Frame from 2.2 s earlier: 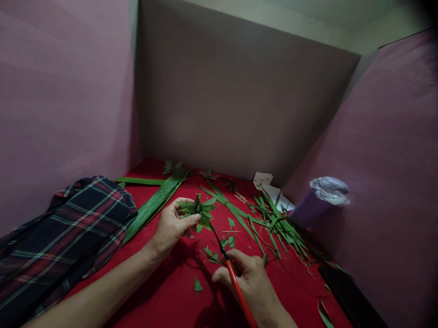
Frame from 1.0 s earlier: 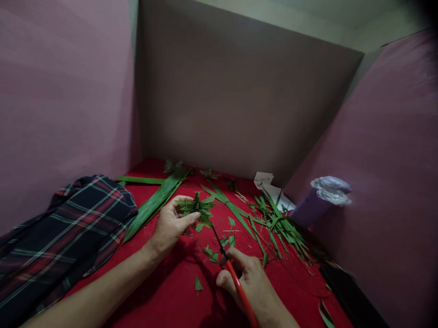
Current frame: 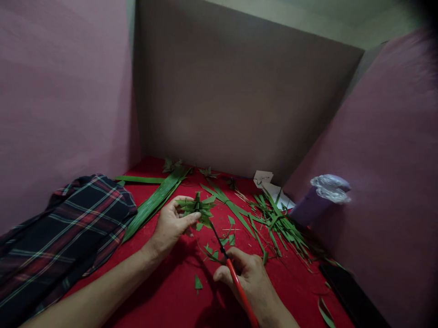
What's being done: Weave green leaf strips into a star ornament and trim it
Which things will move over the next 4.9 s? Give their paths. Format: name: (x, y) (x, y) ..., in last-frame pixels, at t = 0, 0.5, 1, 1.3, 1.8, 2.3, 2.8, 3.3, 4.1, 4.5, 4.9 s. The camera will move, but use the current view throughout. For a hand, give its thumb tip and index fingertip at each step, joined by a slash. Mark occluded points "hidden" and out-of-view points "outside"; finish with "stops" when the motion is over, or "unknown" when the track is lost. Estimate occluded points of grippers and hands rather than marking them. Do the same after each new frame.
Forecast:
woven green leaf star ornament: (198, 209) (196, 209) (195, 207) (193, 206) (195, 208) (201, 214) (218, 210) (222, 209) (214, 214) (212, 216) (206, 223)
scissors with red and yellow handles: (229, 262) (231, 261) (231, 258) (234, 244) (238, 234) (254, 237) stops
left hand: (202, 213)/(192, 202) (201, 212)/(191, 201) (200, 210)/(190, 199) (198, 209)/(189, 202) (199, 210)/(189, 205) (203, 217)/(197, 207) (199, 205)/(202, 213) (206, 218)/(202, 223) (207, 219)/(203, 224) (209, 220)/(208, 215) (207, 221)/(205, 214)
right hand: (217, 271)/(227, 278) (220, 270)/(230, 276) (220, 262)/(228, 261) (237, 251)/(236, 238) (239, 236)/(233, 231) (212, 215)/(212, 223) (227, 210)/(229, 220) (231, 209)/(232, 218) (224, 213)/(221, 218) (221, 216)/(217, 220) (214, 222)/(210, 228)

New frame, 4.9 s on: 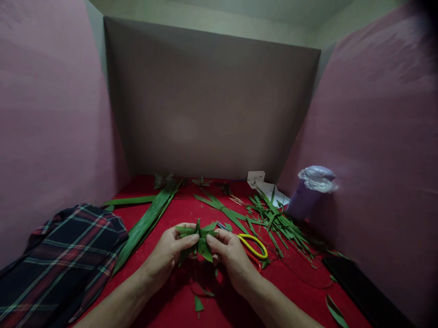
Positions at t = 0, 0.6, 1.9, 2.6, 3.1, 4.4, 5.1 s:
left hand: (200, 235)/(198, 228) (202, 238)/(200, 233) (203, 250)/(196, 229) (203, 235)/(201, 232) (204, 242)/(205, 232) stops
right hand: (207, 235)/(205, 242) (214, 227)/(216, 231) (213, 229)/(214, 235) (216, 227)/(217, 232) (219, 225)/(221, 230) (216, 227)/(218, 233) (216, 228)/(218, 234)

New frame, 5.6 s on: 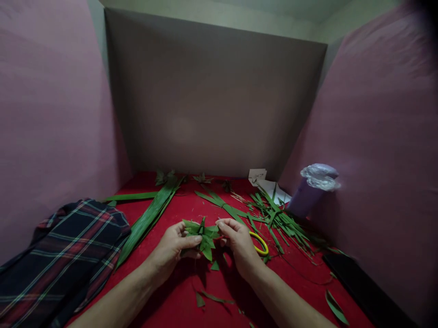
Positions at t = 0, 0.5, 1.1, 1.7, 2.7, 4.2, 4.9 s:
woven green leaf star ornament: (202, 236) (190, 222) (191, 225) (192, 228) (193, 228) (193, 227) (190, 224)
left hand: (205, 237)/(201, 229) (193, 223)/(189, 218) (196, 227)/(190, 218) (197, 230)/(190, 220) (196, 229)/(188, 220) stops
right hand: (218, 222)/(219, 226) (206, 233)/(206, 240) (196, 245)/(198, 248) (196, 247)/(198, 246) (195, 248)/(199, 249) (199, 247)/(201, 252) (199, 246)/(200, 253)

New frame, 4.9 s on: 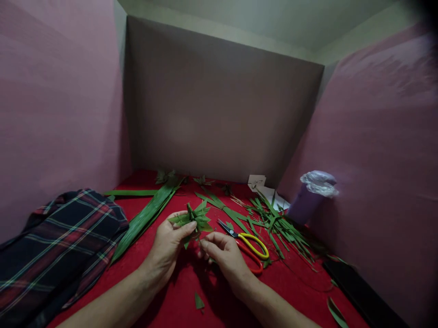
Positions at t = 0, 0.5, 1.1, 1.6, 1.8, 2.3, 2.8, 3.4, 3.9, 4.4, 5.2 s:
woven green leaf star ornament: (192, 220) (180, 208) (175, 205) (174, 206) (174, 205) (172, 205) (182, 210) (190, 217) stops
left hand: (199, 223)/(191, 214) (186, 212)/(175, 213) (182, 210)/(172, 209) (182, 210)/(171, 209) (181, 209)/(169, 209) (179, 208)/(170, 209) (186, 212)/(178, 211) (195, 220)/(188, 218) (193, 221)/(182, 220) stops
right hand: (201, 243)/(201, 251) (212, 232)/(203, 243) (226, 229)/(214, 233) (233, 220)/(229, 229) (245, 241)/(243, 243) (214, 247)/(220, 259) (208, 225)/(209, 227) (209, 237)/(210, 241) (204, 245)/(203, 255) (205, 243)/(206, 251) (206, 244)/(209, 250)

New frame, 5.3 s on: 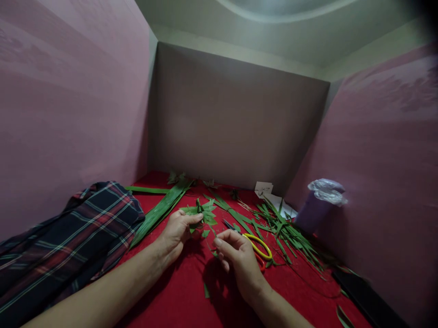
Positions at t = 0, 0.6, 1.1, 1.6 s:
left hand: (205, 215)/(192, 215) (205, 215)/(191, 215) (205, 218)/(201, 214) (205, 218)/(203, 214)

